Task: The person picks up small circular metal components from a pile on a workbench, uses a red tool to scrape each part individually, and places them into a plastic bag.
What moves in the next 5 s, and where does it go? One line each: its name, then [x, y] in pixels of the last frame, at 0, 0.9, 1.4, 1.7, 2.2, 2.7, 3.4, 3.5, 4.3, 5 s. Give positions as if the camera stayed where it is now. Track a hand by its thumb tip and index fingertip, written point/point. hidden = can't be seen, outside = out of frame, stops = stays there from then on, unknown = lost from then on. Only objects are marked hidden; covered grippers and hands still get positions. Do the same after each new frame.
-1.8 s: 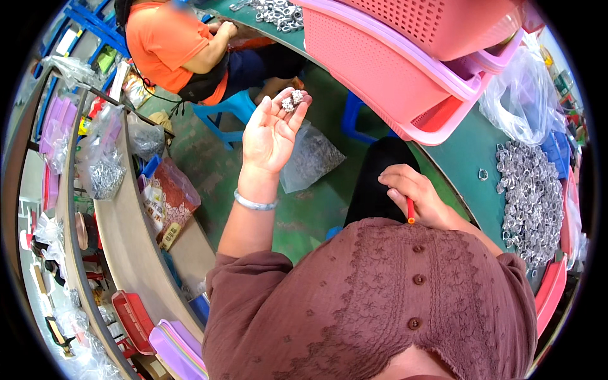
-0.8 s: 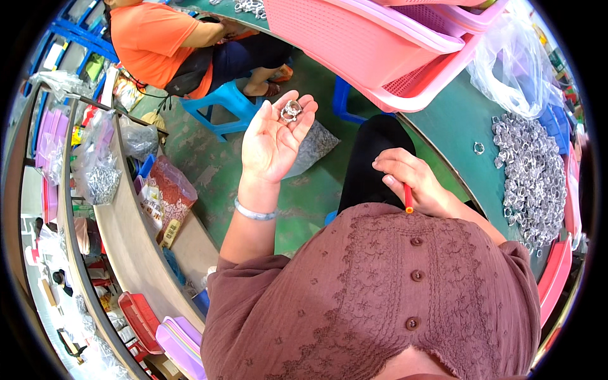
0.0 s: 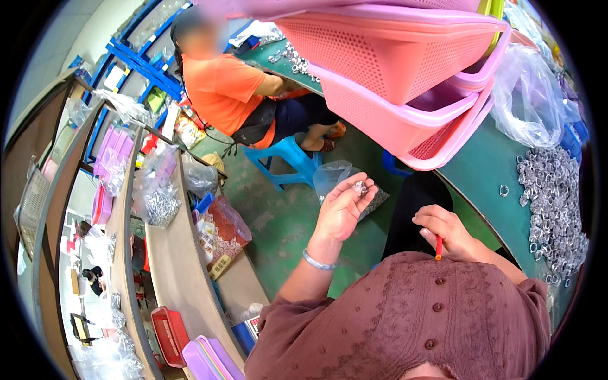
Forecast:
red pencil-like tool: [439, 247] [426, 256] [555, 288] [536, 315] [538, 314] [537, 313] [537, 313] [536, 313] [543, 312] [551, 292]
pair of silver rings: [360, 189] [370, 207] [453, 194] [479, 188] [485, 190] [484, 184] [482, 179] [481, 177] [468, 159] [468, 159]
left hand: [357, 189]/[363, 177] [366, 204]/[375, 194] [451, 187]/[460, 184] [474, 171]/[485, 179] [478, 172]/[489, 176] [479, 164]/[487, 170] [479, 163]/[487, 169] [479, 164]/[485, 167] [504, 203]/[514, 192] [539, 223]/[545, 212]
right hand: [422, 233]/[419, 222] [416, 240]/[414, 227] [563, 278]/[567, 257] [552, 298]/[558, 294] [551, 296]/[557, 292] [551, 295]/[557, 290] [550, 295]/[556, 290] [550, 295]/[556, 290] [554, 294]/[559, 288] [556, 264]/[560, 255]

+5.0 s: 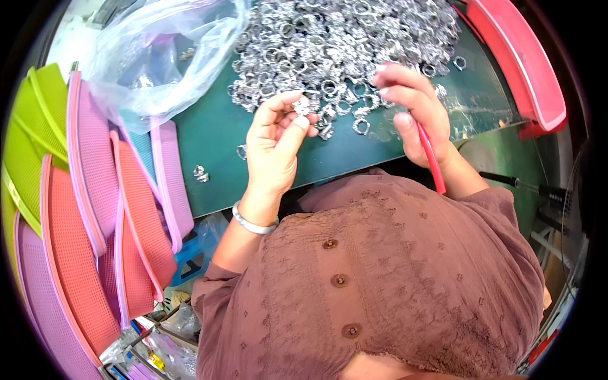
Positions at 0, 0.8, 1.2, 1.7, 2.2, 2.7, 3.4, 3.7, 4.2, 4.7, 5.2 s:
red pencil-like tool: [427, 150] [337, 141] [333, 146] [327, 151] [321, 151] [317, 150] [320, 146] stops
ornate silver ring: [302, 106] [272, 115] [271, 117] [264, 122] [261, 126] [257, 126] [260, 124] [260, 124] [255, 127] stops
left hand: [305, 118]/[299, 94] [273, 125]/[251, 88] [271, 127]/[247, 87] [267, 131]/[249, 92] [259, 132]/[250, 100] [256, 132]/[243, 103] [258, 132]/[251, 116] [261, 135]/[251, 119] [264, 136]/[247, 123] [257, 137]/[247, 128] [261, 140]/[245, 125]
right hand: [393, 112]/[386, 95] [291, 121]/[276, 101] [289, 122]/[274, 103] [281, 125]/[269, 109] [274, 127]/[262, 115] [270, 126]/[257, 115] [275, 122]/[261, 113] [272, 123]/[264, 115] [271, 128]/[262, 118] [270, 130]/[259, 119] [274, 128]/[261, 119]

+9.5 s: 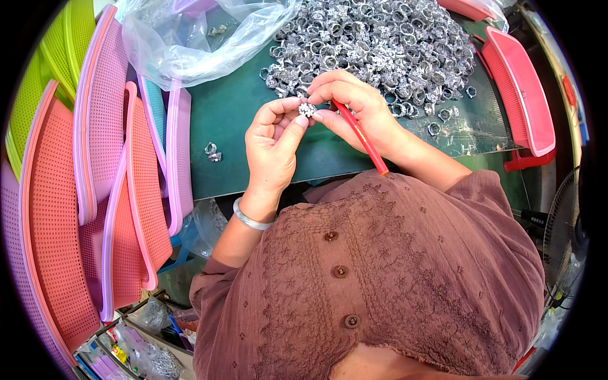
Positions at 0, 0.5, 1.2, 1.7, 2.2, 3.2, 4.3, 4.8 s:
red pencil-like tool: [360, 136] [360, 136] [361, 137] [361, 137] [361, 137] [361, 142] [386, 115] [385, 123]
ornate silver ring: [307, 110] [307, 111] [307, 111] [307, 111] [307, 112] [306, 113] hidden [286, 122]

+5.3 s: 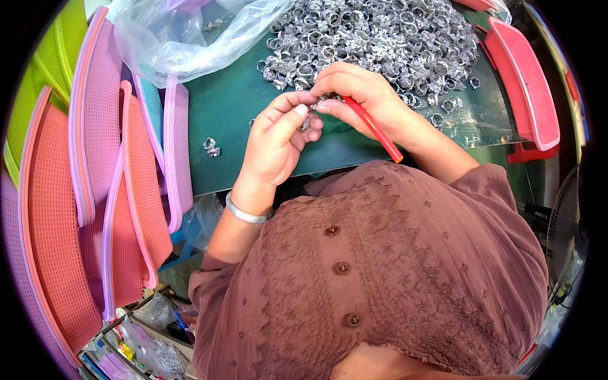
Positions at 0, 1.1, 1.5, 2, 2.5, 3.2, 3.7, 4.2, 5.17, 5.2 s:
red pencil-like tool: [372, 128] [378, 130] [379, 140] [372, 148] [371, 148] [371, 150] [371, 151] [372, 148] [368, 139] [368, 138]
ornate silver ring: [316, 104] [288, 110] [296, 111] [299, 111] [297, 110] [297, 110] [295, 112] [285, 105] [322, 103] [323, 103]
left hand: [303, 107]/[310, 94] [286, 110]/[292, 87] [293, 108]/[293, 94] [296, 107]/[296, 95] [295, 108]/[294, 93] [295, 108]/[291, 89] [291, 109]/[276, 82] [282, 104]/[287, 89] [311, 109]/[320, 103] [310, 109]/[320, 103]
right hand: [325, 107]/[320, 96] [336, 102]/[337, 96] [332, 107]/[324, 98] [324, 116]/[315, 107] [323, 117]/[314, 106] [324, 118]/[316, 108] [324, 119]/[315, 108] [325, 116]/[318, 103] [326, 114]/[314, 76] [326, 114]/[313, 76]

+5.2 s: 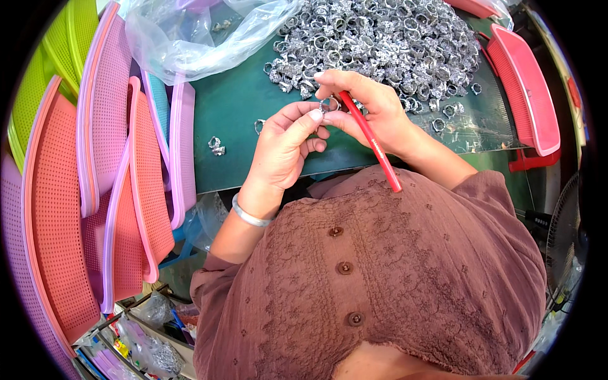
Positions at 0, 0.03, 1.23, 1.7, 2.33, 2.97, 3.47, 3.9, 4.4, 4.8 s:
red pencil-like tool: [371, 141] [370, 140] [385, 118] [383, 116] stops
right hand: [330, 116]/[319, 79] [330, 116]/[318, 78] [332, 103]/[325, 95] [329, 103]/[323, 96] stops

